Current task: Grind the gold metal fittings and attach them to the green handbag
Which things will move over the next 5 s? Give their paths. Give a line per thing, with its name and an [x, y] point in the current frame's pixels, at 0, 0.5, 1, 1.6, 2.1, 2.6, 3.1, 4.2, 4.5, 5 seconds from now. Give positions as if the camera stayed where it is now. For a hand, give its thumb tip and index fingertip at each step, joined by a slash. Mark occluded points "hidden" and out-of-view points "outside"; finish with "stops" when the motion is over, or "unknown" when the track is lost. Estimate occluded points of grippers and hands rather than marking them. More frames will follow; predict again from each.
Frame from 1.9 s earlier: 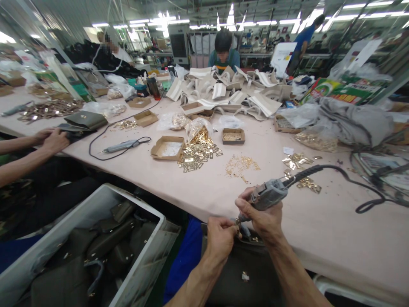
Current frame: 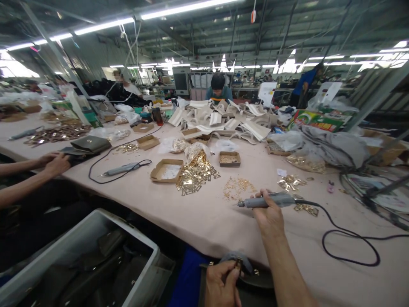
grey corded electric screwdriver: [268, 201] [259, 198] [258, 199] [260, 199] [260, 199] [259, 198] [282, 217] [267, 241] [263, 243] [262, 244]
olive green handbag with wrapped handle: [246, 292] [243, 283] [241, 281] [242, 281] [243, 284] [244, 283] outside outside outside outside
left hand: [240, 268]/[245, 280] [238, 260]/[242, 272] [238, 261]/[240, 270] [238, 261]/[240, 270] [239, 261]/[241, 272] [239, 261]/[241, 272] [237, 259]/[244, 263] [235, 260]/[243, 263] [237, 265]/[245, 265] [237, 269]/[244, 265]
right hand: [263, 192]/[269, 191] [255, 189]/[261, 190] [254, 189]/[260, 190] [256, 190]/[261, 191] [256, 190]/[262, 191] [255, 189]/[262, 190] [272, 205]/[274, 201] [246, 235]/[255, 230] [241, 239]/[248, 232] [240, 242]/[246, 234]

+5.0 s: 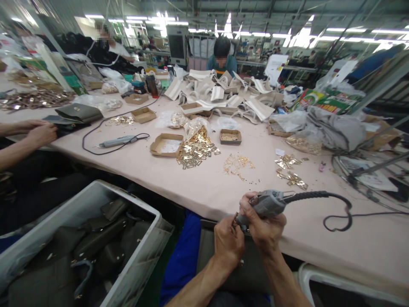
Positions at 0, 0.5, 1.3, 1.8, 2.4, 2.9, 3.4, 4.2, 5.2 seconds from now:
grey corded electric screwdriver: [263, 206] [261, 207] [260, 211] [263, 213] [257, 210] [255, 211] [260, 213] [313, 223] outside
olive green handbag with wrapped handle: [243, 263] [243, 264] [245, 264] [245, 267] [244, 266] [246, 268] [244, 267] [246, 266] outside
left hand: [235, 227]/[241, 224] [235, 229]/[241, 225] [237, 226]/[240, 230] [238, 230]/[242, 228] [241, 229]/[244, 233] [240, 228]/[242, 235] [240, 230]/[241, 234] [242, 229]/[241, 227] outside
right hand: [243, 204]/[249, 198] [241, 206]/[246, 200] [238, 214]/[245, 212] [241, 217]/[249, 215] [241, 221]/[250, 211] [241, 225]/[250, 215] [246, 230]/[251, 218] [307, 221]/[312, 217] outside

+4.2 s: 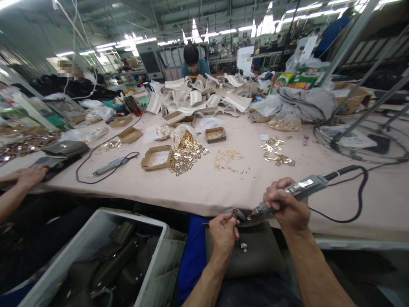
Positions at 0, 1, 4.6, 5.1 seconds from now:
grey corded electric screwdriver: [291, 194] outside [318, 214] [318, 214]
olive green handbag with wrapped handle: [245, 250] [340, 281] outside outside
left hand: [236, 217]/[236, 216] outside outside outside
right hand: [279, 192]/[283, 189] outside outside/[209, 269] outside

